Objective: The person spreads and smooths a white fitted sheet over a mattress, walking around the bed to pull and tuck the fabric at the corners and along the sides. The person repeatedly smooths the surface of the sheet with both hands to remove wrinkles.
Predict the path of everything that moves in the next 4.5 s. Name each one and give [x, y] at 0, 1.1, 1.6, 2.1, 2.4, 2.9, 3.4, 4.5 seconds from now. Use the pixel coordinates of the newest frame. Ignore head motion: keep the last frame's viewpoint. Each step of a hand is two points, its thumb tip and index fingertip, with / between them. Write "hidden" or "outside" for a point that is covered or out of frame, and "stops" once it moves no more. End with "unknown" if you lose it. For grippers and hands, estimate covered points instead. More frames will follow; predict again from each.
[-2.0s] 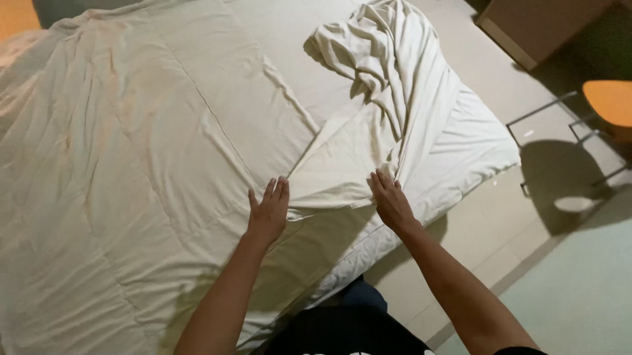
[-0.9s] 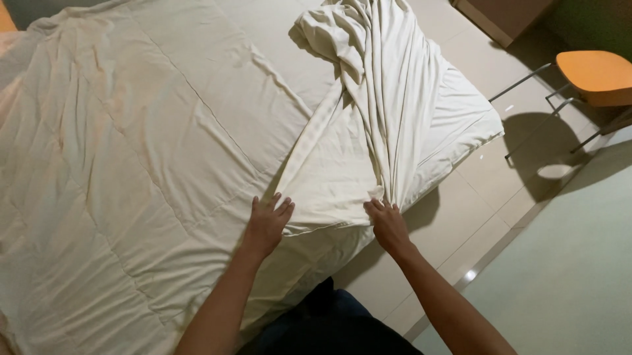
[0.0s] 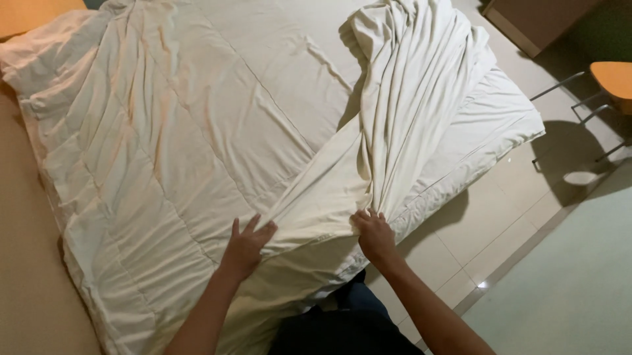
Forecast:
white bed sheet: [400, 104] [429, 91] [424, 67] [418, 61] [431, 66] [426, 92] [440, 113] [413, 132]
left hand: [255, 245]/[273, 224] [296, 189]/[296, 190] [303, 197]/[298, 192] [301, 190]/[302, 192] [304, 203]/[308, 194] [286, 211]/[292, 198] [344, 232]/[356, 210] [331, 215]/[336, 201]
right hand: [367, 226]/[354, 215] [386, 201]/[380, 199] [367, 145]/[363, 153] [378, 90]/[371, 97] [413, 96]/[405, 100] [454, 183]/[444, 185] [353, 231]/[350, 208] [350, 255]/[353, 208]

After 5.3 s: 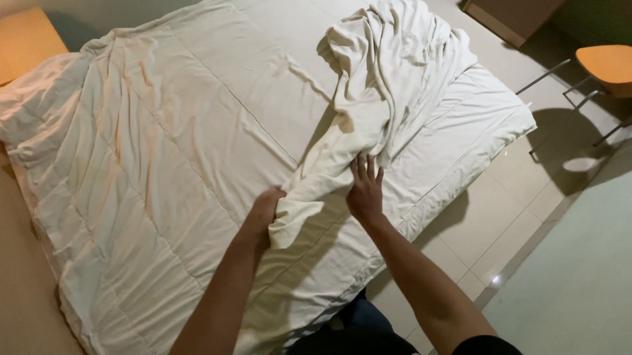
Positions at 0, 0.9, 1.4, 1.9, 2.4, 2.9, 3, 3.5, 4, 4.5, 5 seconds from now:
white bed sheet: [380, 94] [375, 118] [331, 146] [321, 166] [321, 150] [332, 145] [336, 143] [346, 124] [337, 115] [343, 117] [348, 113]
left hand: [284, 192]/[293, 192] [250, 233]/[247, 216] [145, 306]/[137, 275] outside/[168, 338] [249, 317]/[250, 290] [220, 318]/[233, 283] [218, 316]/[229, 280] [169, 296]/[180, 252] [176, 287]/[186, 251] [276, 257]/[250, 222] [248, 232]/[248, 222]
right hand: [358, 186]/[354, 158] [351, 225]/[344, 222] [270, 331]/[259, 308] [269, 336]/[263, 332] [248, 312]/[247, 300] [278, 299]/[273, 290] [288, 284]/[284, 273] [293, 232]/[290, 205] [288, 221]/[278, 210] [285, 215]/[268, 208] [290, 223]/[277, 211]

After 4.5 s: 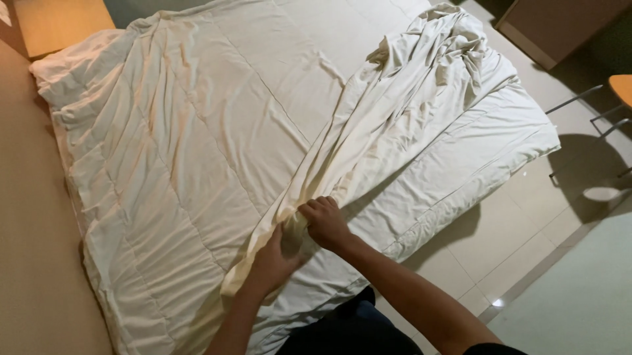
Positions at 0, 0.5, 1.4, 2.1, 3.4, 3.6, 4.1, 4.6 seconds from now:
white bed sheet: [383, 133] [390, 130] [411, 116] [419, 113] [425, 145] [413, 137] [425, 137] [436, 153]
left hand: [304, 258]/[282, 222] [281, 231]/[282, 222] [312, 203]/[277, 164] [324, 176]/[317, 154] [251, 234]/[234, 204] [246, 237]/[242, 214] [248, 271]/[258, 244] [233, 259]/[240, 240]
right hand: [316, 220]/[301, 211] [320, 228]/[309, 215] [360, 165]/[360, 162] [342, 165]/[329, 146] [293, 207]/[275, 191] [294, 212]/[274, 200] [307, 223]/[299, 224] [328, 148]/[323, 145]

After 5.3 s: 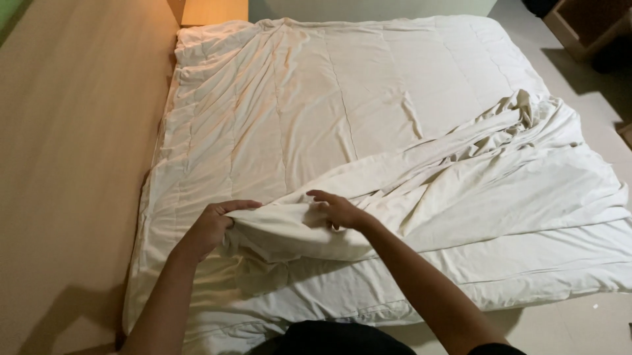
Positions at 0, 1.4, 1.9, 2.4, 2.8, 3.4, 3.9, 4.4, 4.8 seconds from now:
white bed sheet: [444, 189] [416, 189] [401, 191] [379, 161] stops
left hand: [229, 228]/[259, 209] [213, 200]/[211, 171] [215, 175]/[208, 155] [251, 222]/[242, 207] [261, 258]/[254, 240] [290, 247]/[282, 229] [290, 257]/[283, 239] [291, 258]/[286, 241] [278, 258]/[277, 240]
right hand: [315, 209]/[303, 196] [323, 147]/[321, 140] [315, 141]/[313, 136] [303, 217]/[305, 192] [327, 252]/[331, 232] [328, 238]/[332, 218] [328, 241]/[329, 221] [325, 246]/[325, 225] [308, 251]/[314, 230]

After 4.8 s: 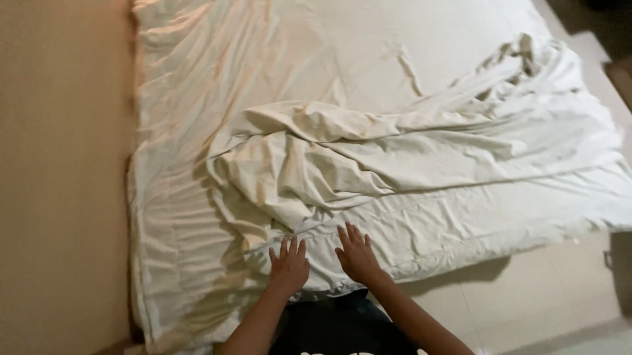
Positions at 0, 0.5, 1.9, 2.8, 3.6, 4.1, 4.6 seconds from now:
white bed sheet: [415, 146] [415, 146] [369, 149] [370, 144] [361, 143] [366, 149] [360, 153]
left hand: [306, 262]/[302, 242] [294, 262]/[293, 242] [231, 300]/[234, 292] [259, 274]/[248, 253] [247, 287]/[241, 262] [238, 279]/[236, 260] [205, 277]/[201, 255]
right hand: [337, 251]/[341, 227] [311, 274]/[318, 247] [250, 303]/[246, 287] [260, 273]/[259, 265] [282, 267]/[272, 248] [279, 282]/[271, 259] [259, 290]/[249, 264]

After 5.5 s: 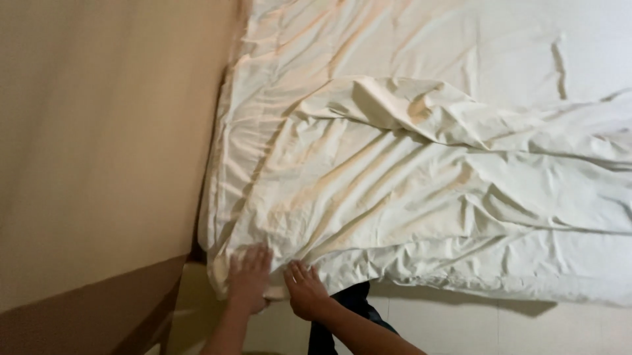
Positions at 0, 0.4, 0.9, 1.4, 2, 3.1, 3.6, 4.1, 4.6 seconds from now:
left hand: [265, 304]/[267, 249] [336, 321]/[332, 266] outside/[415, 328] outside outside outside outside outside outside
right hand: [298, 297]/[287, 269] [357, 310]/[356, 272] outside/[467, 343] outside outside outside outside outside outside

